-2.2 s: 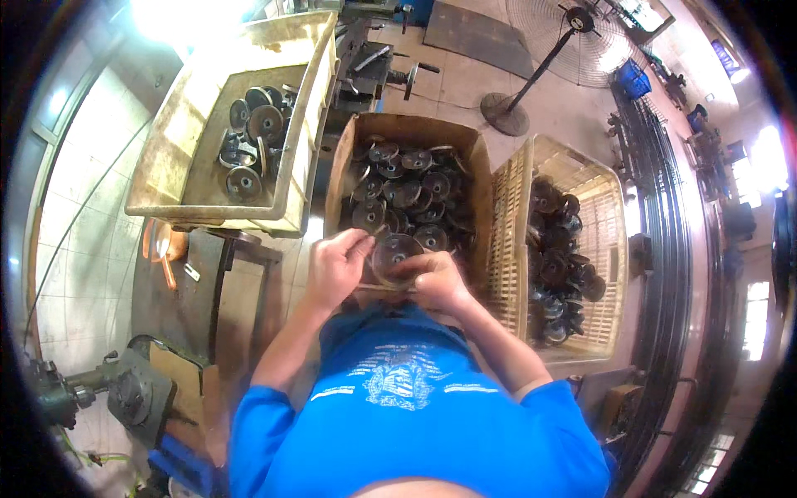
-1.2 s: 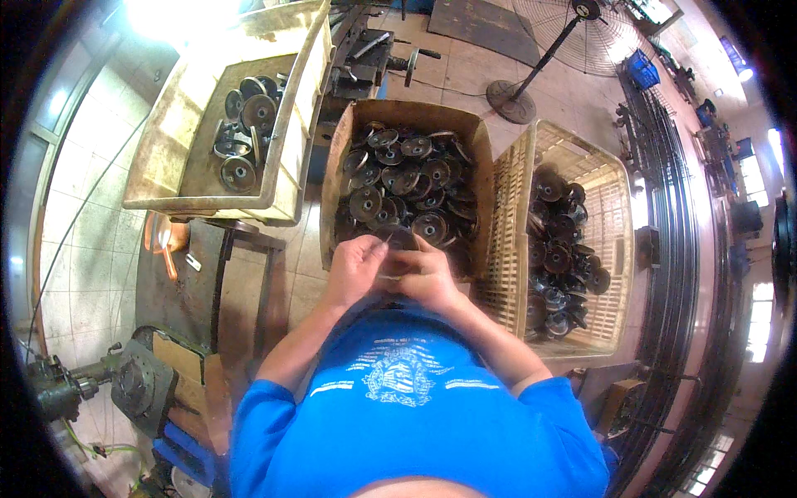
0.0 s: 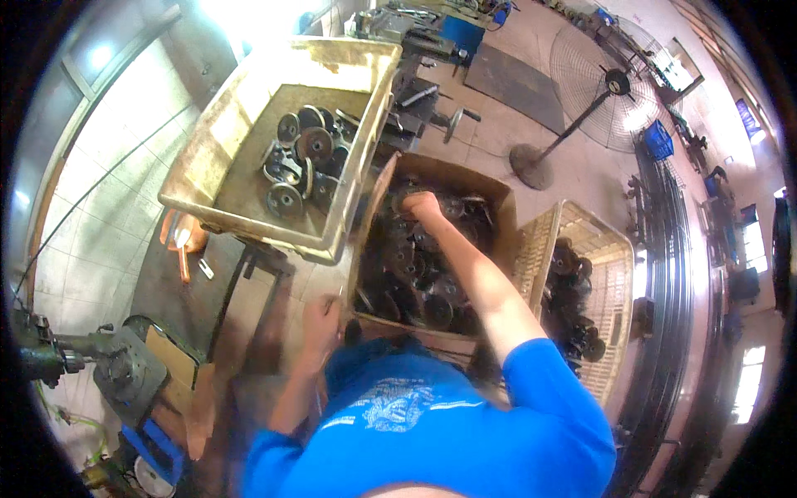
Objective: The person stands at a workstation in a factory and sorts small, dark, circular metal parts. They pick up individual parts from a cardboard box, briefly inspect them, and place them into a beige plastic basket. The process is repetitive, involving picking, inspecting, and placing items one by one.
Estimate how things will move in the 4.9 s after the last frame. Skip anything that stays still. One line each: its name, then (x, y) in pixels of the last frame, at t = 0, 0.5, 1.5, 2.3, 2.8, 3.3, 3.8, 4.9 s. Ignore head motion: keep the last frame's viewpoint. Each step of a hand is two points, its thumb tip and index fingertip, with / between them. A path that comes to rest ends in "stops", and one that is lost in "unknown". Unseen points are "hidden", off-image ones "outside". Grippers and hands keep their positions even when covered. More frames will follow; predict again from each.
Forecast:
thin metal pin tool: (339, 293) (310, 313) (360, 309) (399, 295) (456, 257) (441, 258) (434, 287) (423, 287)
dark round metal disc: (406, 202) (389, 194) hidden hidden hidden hidden hidden hidden
dark round metal disc: hidden hidden (557, 257) (579, 244) (475, 254) (440, 283) (438, 298) (436, 299)
left hand: (341, 300)/(344, 307) (311, 322)/(314, 328) (358, 314)/(357, 318) (399, 300)/(398, 306) (453, 262)/(450, 260) (431, 260)/(430, 257) (427, 294)/(421, 291) (422, 290)/(419, 290)
right hand: (406, 211)/(409, 212) (384, 195)/(389, 193) (556, 258)/(559, 264) (586, 261)/(582, 250) (480, 299)/(479, 259) (455, 304)/(432, 287) (448, 324)/(430, 305) (433, 321)/(427, 293)

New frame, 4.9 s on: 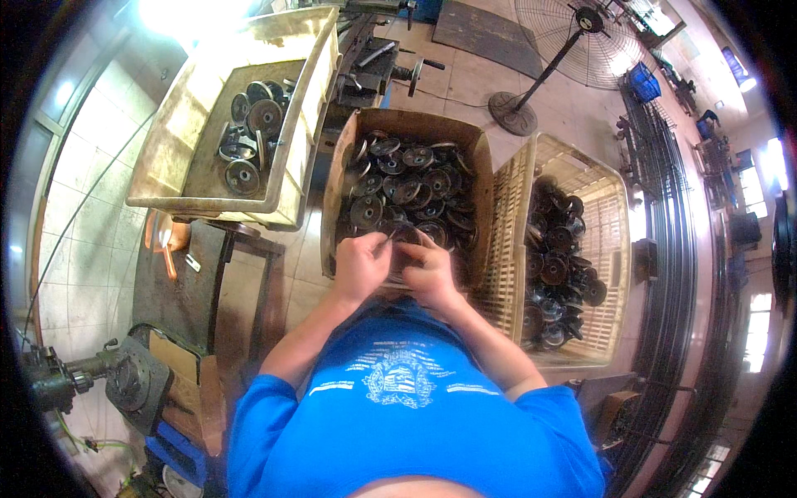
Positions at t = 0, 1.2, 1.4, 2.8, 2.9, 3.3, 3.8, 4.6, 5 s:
thin metal pin tool: (390, 238) (386, 244) (382, 241) (368, 257) (368, 262) (371, 268) (379, 261) (296, 268) (345, 261)
dark round metal disc: (406, 249) (403, 245) (400, 207) hidden hidden hidden hidden hidden hidden
dark round metal disc: hidden hidden hidden (571, 227) (571, 227) (566, 224) (580, 236) (353, 257) (352, 259)
left hand: (389, 240)/(387, 241) (384, 244)/(384, 246) (374, 249)/(375, 251) (365, 266)/(365, 270) (365, 271)/(365, 275) (371, 276)/(370, 278) (377, 268)/(376, 273) (305, 271)/(309, 270) (345, 270)/(347, 271)
right hand: (405, 273)/(396, 243) (407, 276)/(396, 255) (407, 237)/(395, 202) (549, 244)/(554, 241) (545, 245)/(550, 242) (546, 245)/(550, 242) (581, 243)/(578, 239) (363, 291)/(359, 279) (374, 287)/(356, 267)

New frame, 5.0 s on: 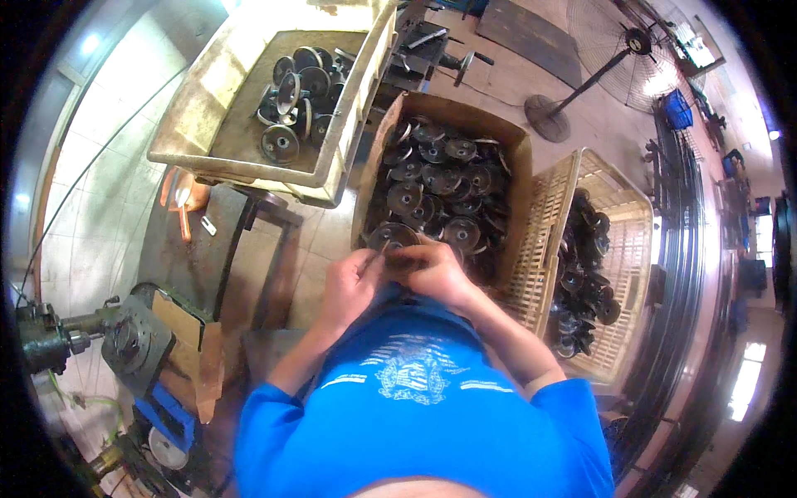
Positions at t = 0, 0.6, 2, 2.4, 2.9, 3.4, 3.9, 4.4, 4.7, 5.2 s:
thin metal pin tool: (384, 248) (400, 243) (413, 222) (402, 224) (363, 232) (354, 237) (378, 239) (388, 249) (393, 253) (421, 245)
dark round metal disc: (394, 247) (417, 246) (429, 229) (419, 234) (337, 52) hidden hidden hidden hidden hidden
dark round metal disc: hidden hidden hidden hidden hidden hidden (597, 240) (598, 234) (595, 237) (619, 219)
left hand: (384, 257)/(384, 257) (400, 251)/(403, 256) (410, 229)/(409, 230) (402, 233)/(396, 237) (363, 241)/(367, 243) (354, 246)/(360, 236) (375, 243)/(379, 239) (382, 258)/(384, 262) (387, 260)/(388, 263) (418, 254)/(419, 257)
right hand: (410, 278)/(392, 254) (418, 288)/(410, 257) (430, 268)/(419, 241) (424, 264)/(417, 237) (333, 72)/(330, 65) (373, 104)/(364, 82) (582, 259)/(585, 250) (596, 244)/(600, 239) (595, 240)/(599, 238) (624, 230)/(616, 220)

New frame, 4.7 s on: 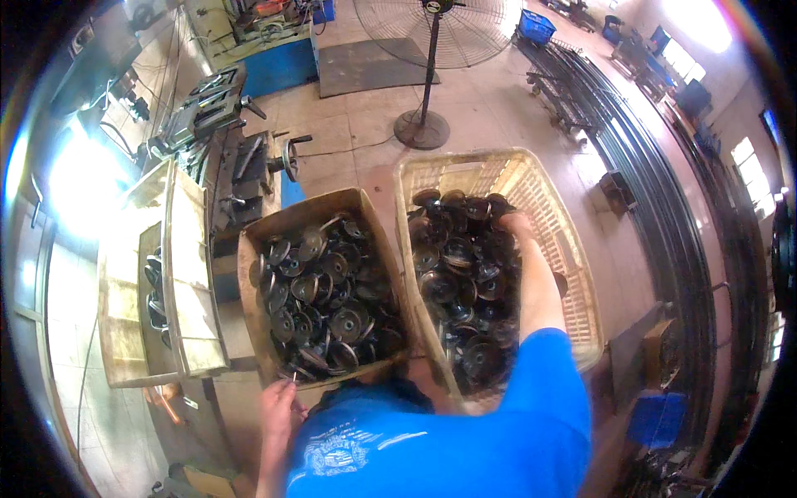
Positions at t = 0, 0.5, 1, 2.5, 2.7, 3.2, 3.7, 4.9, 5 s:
thin metal pin tool: (294, 377) (302, 364) (267, 354) (274, 356) (277, 356) (252, 380) (247, 396) hidden hidden
dark round metal disc: (503, 218) (499, 192) (278, 348) (292, 351) (293, 353) (292, 327) (260, 292) hidden hidden
left hand: (291, 386)/(296, 386) (302, 373)/(308, 373) (266, 366)/(269, 361) (278, 366)/(274, 358) (280, 365)/(277, 357) (255, 379)/(260, 379) (250, 393)/(255, 392) (257, 395)/(262, 396) (262, 392)/(267, 394)
right hand: (502, 222)/(508, 216) (509, 201)/(497, 196) (305, 376)/(283, 366) (307, 388)/(295, 373) (309, 383)/(298, 370) (297, 339)/(294, 330) (271, 300)/(258, 298) (214, 324)/(203, 307) (352, 264)/(336, 246)

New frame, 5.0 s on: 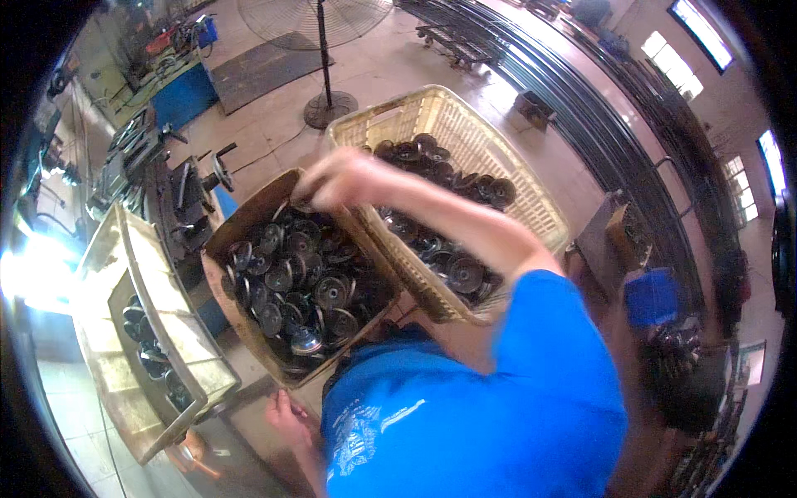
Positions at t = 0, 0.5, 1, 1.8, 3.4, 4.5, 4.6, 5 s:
thin metal pin tool: hidden (297, 356) (301, 358) (303, 337) (302, 320) (297, 320) (280, 325) (289, 345)
dark round metal disc: (501, 192) (499, 193) (514, 202) (298, 343) (297, 317) (326, 236) (336, 231) hidden
left hand: (280, 393)/(286, 394) (294, 360)/(298, 362) (300, 363)/(304, 362) (306, 347)/(306, 344) (302, 321)/(304, 320) (301, 327)/(305, 326) (284, 335)/(288, 333) (293, 351)/(294, 345)
right hand: (322, 215)/(302, 206) (503, 207)/(505, 200) (512, 203)/(513, 205) (345, 349)/(322, 341) (324, 337)/(317, 322) (329, 245)/(330, 234) (330, 235)/(339, 230) (375, 226)/(361, 216)

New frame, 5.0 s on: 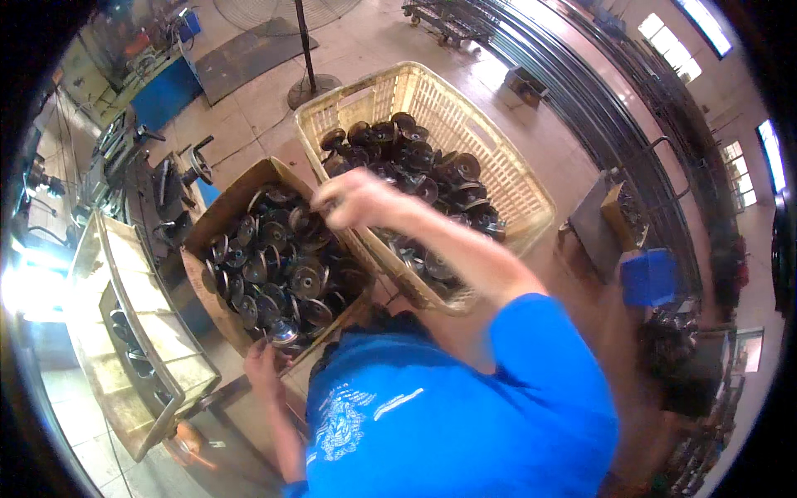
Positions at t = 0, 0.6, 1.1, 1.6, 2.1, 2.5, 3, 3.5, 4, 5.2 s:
thin metal pin tool: (265, 339) (278, 325) (279, 320) (257, 332) (265, 328) (260, 321) (265, 313) (266, 317) (242, 387) (268, 330)
dark round metal disc: (470, 197) (468, 201) (388, 198) (259, 338) (267, 325) (262, 322) (262, 311) (248, 289) (238, 222) hidden
left hand: (269, 345)/(270, 338) (276, 331)/(279, 327) (281, 334)/(284, 325) (261, 343)/(261, 338) (270, 333)/(271, 327) (263, 323)/(267, 324) (267, 313)/(268, 314) (268, 324)/(269, 322) (248, 391)/(251, 384) (268, 335)/(272, 336)
right hand: (341, 214)/(326, 204) (484, 221)/(470, 208) (436, 210)/(395, 204) (301, 337)/(271, 338) (310, 351)/(280, 332) (303, 348)/(281, 334) (287, 324)/(276, 308) (274, 302)/(257, 284) (235, 220)/(236, 221) (496, 238)/(495, 232)

